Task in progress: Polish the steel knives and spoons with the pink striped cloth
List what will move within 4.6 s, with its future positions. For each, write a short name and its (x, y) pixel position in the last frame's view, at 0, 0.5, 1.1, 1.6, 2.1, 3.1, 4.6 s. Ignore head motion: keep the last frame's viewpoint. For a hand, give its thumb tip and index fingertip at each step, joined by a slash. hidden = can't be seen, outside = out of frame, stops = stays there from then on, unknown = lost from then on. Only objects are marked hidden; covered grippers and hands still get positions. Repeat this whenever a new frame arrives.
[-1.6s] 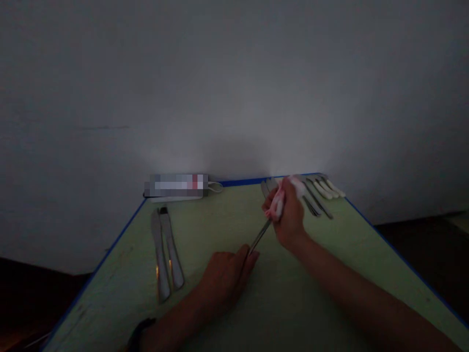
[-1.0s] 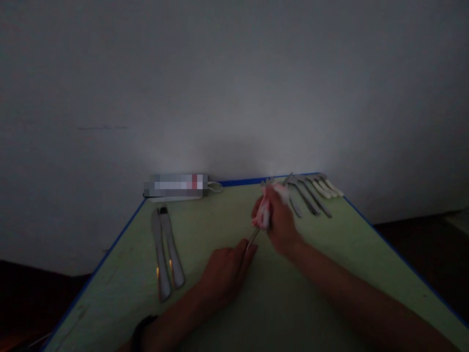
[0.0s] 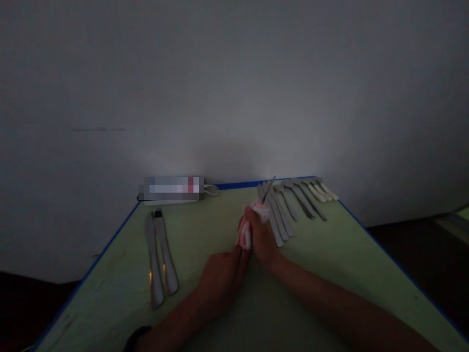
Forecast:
pink striped cloth: (249, 224) (266, 200) (263, 214) (251, 216) (230, 190) hidden (235, 169)
steel table knife: (251, 229) (258, 225) (254, 240) (252, 221) (235, 210) (248, 210) (234, 191)
left hand: (249, 250)/(247, 260) (251, 252)/(248, 256) (251, 253)/(247, 259) (248, 251)/(248, 259) (230, 237)/(238, 243) (237, 243)/(239, 261) (224, 202)/(221, 217)
right hand: (256, 196)/(255, 212) (270, 184)/(266, 198) (267, 190)/(264, 204) (248, 202)/(249, 215) (233, 165)/(230, 191) unknown

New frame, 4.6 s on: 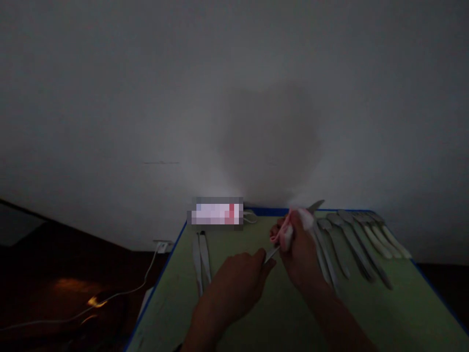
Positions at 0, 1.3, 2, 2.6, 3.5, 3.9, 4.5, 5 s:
pink striped cloth: (289, 228) (338, 214) (329, 194) (327, 188) (317, 200) (343, 200) (289, 216) (275, 227)
steel table knife: (282, 244) (305, 249) (293, 226) (288, 218) (292, 232) (301, 239) (291, 220) (291, 203)
left hand: (275, 264)/(267, 271) (276, 288)/(272, 296) (263, 259)/(265, 263) (255, 252)/(256, 256) (265, 267)/(260, 279) (262, 279)/(276, 269) (267, 256)/(266, 266) (252, 229)/(253, 234)
right hand: (300, 209)/(294, 220) (352, 196)/(339, 202) (338, 199)/(319, 195) (331, 202)/(316, 200) (333, 198)/(324, 201) (358, 192)/(349, 190) (302, 214)/(292, 238) (282, 227)/(274, 234)

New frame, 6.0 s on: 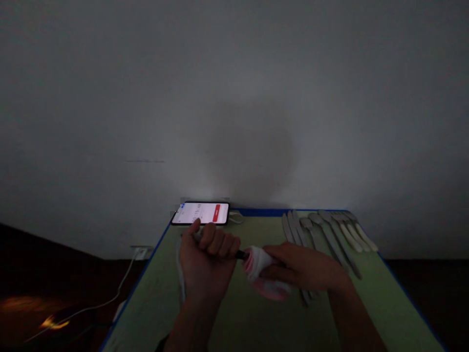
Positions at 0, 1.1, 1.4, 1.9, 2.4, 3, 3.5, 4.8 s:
pink striped cloth: (264, 272) (259, 263) (277, 216) (309, 199) (282, 206) (329, 198) (247, 242) (257, 231)
steel table knife: (234, 253) (241, 244) (282, 221) (283, 232) (274, 228) (276, 227) (245, 217) (281, 263)
left hand: (204, 222)/(200, 250) (229, 219)/(244, 215) (237, 225)/(244, 212) (259, 259)/(262, 275) (257, 254)/(258, 270) (238, 252)/(240, 266) (232, 242)/(234, 254) (249, 259)/(247, 265)
right hand: (264, 278)/(265, 275) (259, 263)/(260, 264) (279, 212)/(273, 217) (319, 193)/(308, 189) (293, 202)/(282, 206) (339, 194)/(326, 189) (253, 238)/(251, 230) (277, 249)/(283, 258)

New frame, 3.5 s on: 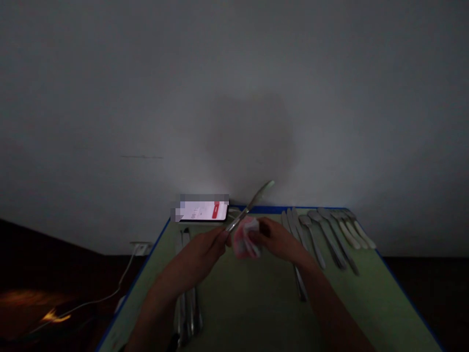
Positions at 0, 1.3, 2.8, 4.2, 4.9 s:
pink striped cloth: (246, 239) (256, 228) (256, 228) (247, 243) (247, 243)
steel table knife: (244, 213) (279, 258) (285, 254) (291, 270) (291, 270)
steel table knife: (191, 283) (191, 283) (191, 283) (191, 283) (189, 304)
left hand: (231, 238)/(233, 250) (248, 255)/(246, 261) (247, 254)/(245, 259) (185, 285)/(182, 284) (202, 281)/(196, 281)
right hand: (252, 235)/(250, 227) (276, 246)/(282, 255) (271, 231)/(279, 236) (245, 260)/(247, 235) (248, 261)/(246, 235)

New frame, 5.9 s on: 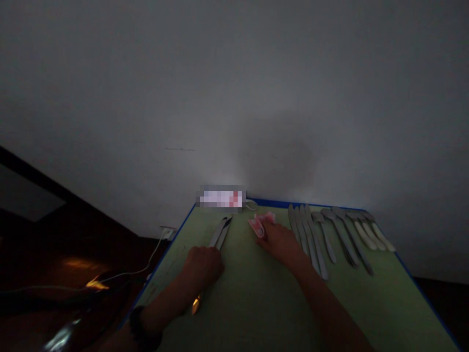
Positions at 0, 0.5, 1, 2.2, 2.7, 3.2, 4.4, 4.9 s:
pink striped cloth: (260, 224) (259, 224) (298, 197) (309, 188) (301, 195) (322, 195) (299, 200) (282, 202)
steel table knife: (215, 255) (213, 257) (256, 221) (268, 198) (282, 207) (291, 212) (292, 202) (284, 201)
steel table knife: (207, 255) (204, 256) (224, 214) stops
right hand: (259, 240)/(258, 219) (261, 238)/(259, 221) (309, 200)/(302, 201) (320, 190)/(309, 180) (312, 185)/(306, 181) (325, 186)/(324, 179) (315, 188)/(301, 179) (292, 193)/(275, 196)

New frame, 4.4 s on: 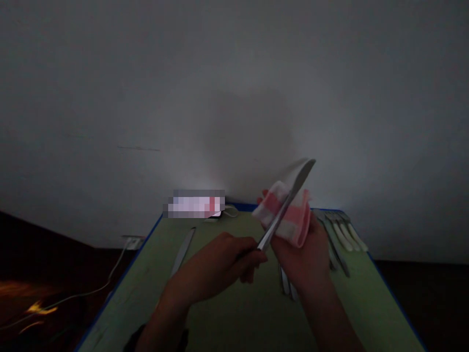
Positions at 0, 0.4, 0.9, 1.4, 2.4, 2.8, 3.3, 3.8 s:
pink striped cloth: (284, 213) (265, 216) (267, 219) (256, 223) (273, 214) (274, 217) (262, 220) (294, 205)
steel table knife: (277, 220) (267, 218) (263, 230) (254, 233) (275, 218) (268, 229) (270, 219) (275, 231)
left hand: (263, 253)/(255, 273) (262, 250)/(253, 268) (258, 253)/(246, 274) (257, 253)/(250, 265) (257, 258)/(252, 265) (255, 262)/(252, 273) (256, 249)/(254, 256) (256, 259)/(240, 279)
right hand: (302, 202)/(287, 191) (277, 209)/(258, 211) (279, 206)/(264, 204) (270, 212)/(249, 216) (288, 207)/(267, 203) (289, 205)/(272, 206) (271, 215)/(249, 212) (300, 198)/(295, 192)

